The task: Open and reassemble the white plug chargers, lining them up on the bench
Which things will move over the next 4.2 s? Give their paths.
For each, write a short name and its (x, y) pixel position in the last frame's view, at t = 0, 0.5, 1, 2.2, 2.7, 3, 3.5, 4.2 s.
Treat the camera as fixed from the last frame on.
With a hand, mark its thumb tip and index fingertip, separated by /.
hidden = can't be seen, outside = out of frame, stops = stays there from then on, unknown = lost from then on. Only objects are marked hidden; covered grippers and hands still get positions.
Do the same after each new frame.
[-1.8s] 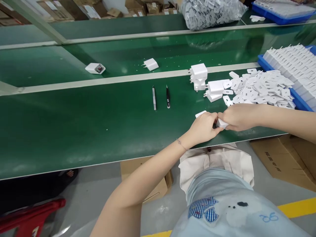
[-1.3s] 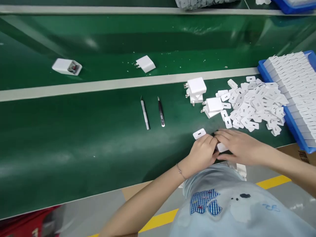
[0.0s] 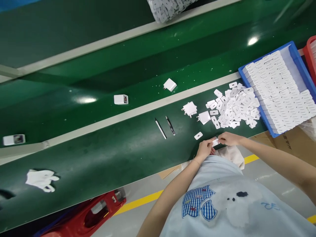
white plug charger: (215, 142) (215, 142) (215, 144) (176, 144) (157, 145) (141, 140) (99, 171) (134, 204)
white plug charger: (170, 84) (170, 84) (170, 84) (186, 65) (177, 85) (164, 132) (119, 162) hidden
white plug charger: (121, 99) (121, 99) (121, 99) (121, 99) (121, 99) (121, 99) (161, 81) hidden
white charger end cover: hidden hidden (213, 138) (208, 132) stops
left hand: (212, 143)/(216, 138) (213, 143)/(217, 139) (213, 139)/(215, 145) (173, 145)/(170, 139) (162, 147)/(152, 146) (156, 142)/(116, 139) (125, 168)/(71, 171) (157, 197)/(108, 214)
right hand: (218, 141)/(225, 143) (216, 142)/(225, 142) (213, 138)/(219, 146) (206, 79)/(203, 72) (207, 91)/(203, 80) (207, 117)/(204, 108) (170, 80)/(169, 69) (205, 122)/(196, 112)

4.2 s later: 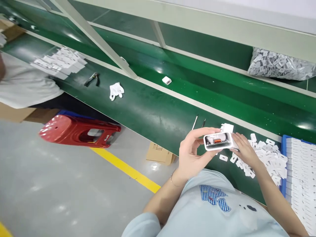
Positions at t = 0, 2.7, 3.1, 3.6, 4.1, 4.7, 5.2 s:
white plug charger: (218, 142) (210, 182) (207, 161) (216, 155) (188, 139) (191, 145) (221, 139)
white plug charger: hidden (239, 147) (239, 147) (249, 154) (207, 162) stops
white charger end cover: (224, 158) hidden (227, 160) (224, 167) stops
left hand: (223, 150)/(216, 134) (216, 186)/(196, 159) (210, 161)/(197, 143) (219, 158)/(214, 147) (191, 139)/(186, 135) (193, 144)/(190, 142) (221, 151)/(222, 132)

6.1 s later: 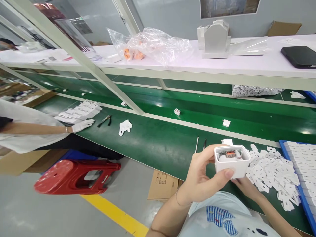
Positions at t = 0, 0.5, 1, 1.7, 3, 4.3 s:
white plug charger: (232, 161) (236, 166) (233, 166) (235, 169) (241, 162) (250, 156)
white charger end cover: hidden (268, 153) (238, 159) hidden hidden hidden
left hand: (234, 172)/(235, 150) (229, 171)/(243, 158) (234, 174)/(239, 157) (235, 173)/(239, 162) (245, 176)/(234, 157) (241, 144)/(252, 160)

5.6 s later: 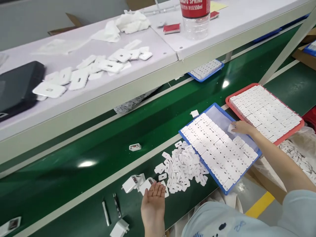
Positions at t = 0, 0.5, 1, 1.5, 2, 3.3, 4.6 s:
white plug charger: (232, 128) (231, 134) (233, 137) hidden hidden hidden hidden
white plug charger: (195, 113) (195, 113) (195, 113) (210, 106) (206, 109) outside (162, 217)
white plug charger: (135, 147) (135, 147) (135, 147) (135, 147) (169, 131) outside (162, 211)
left hand: (148, 190)/(154, 182) (149, 194)/(155, 184) (149, 189)/(155, 182) (153, 170)/(152, 170) (162, 129)/(158, 131) outside (163, 222)/(155, 212)
right hand: (233, 129)/(231, 125) (230, 133)/(229, 134) (231, 132)/(235, 137) (204, 107)/(207, 103) (197, 110)/(197, 106) outside (161, 224)/(145, 222)

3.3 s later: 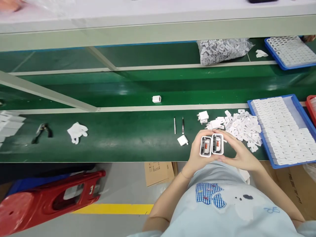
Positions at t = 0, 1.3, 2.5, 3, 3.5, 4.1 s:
white plug charger: hidden hidden (214, 131) (223, 143) (230, 153) hidden
white plug charger: (218, 144) (210, 148) (207, 146) stops
white plug charger: hidden hidden (210, 131) (217, 143) (226, 150) (220, 147)
white plug charger: hidden hidden (206, 132) (212, 144) (222, 149) (215, 146)
left hand: (225, 161)/(213, 135) (212, 151)/(207, 143) (208, 136)/(209, 128) (218, 148)/(216, 137) (224, 154)/(225, 143) (214, 151)/(214, 139)
right hand: (217, 156)/(214, 132) (214, 151)/(204, 143) (212, 135)/(208, 128) (222, 147)/(216, 137) (229, 155)/(229, 147) (218, 152)/(215, 143)

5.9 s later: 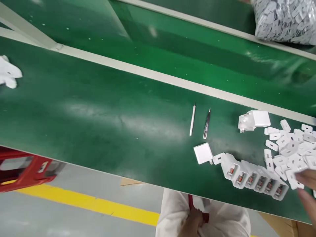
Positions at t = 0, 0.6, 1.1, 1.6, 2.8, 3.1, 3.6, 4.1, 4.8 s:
white plug charger: (203, 153) (166, 147) (171, 142) stops
white plug charger: (230, 167) (230, 167) (230, 167) (230, 167) (231, 172) (231, 172) (232, 175) (231, 172) (231, 168)
white charger end cover: hidden hidden (272, 130) (279, 140) (240, 185) (237, 178) (235, 171) (234, 170) (234, 168)

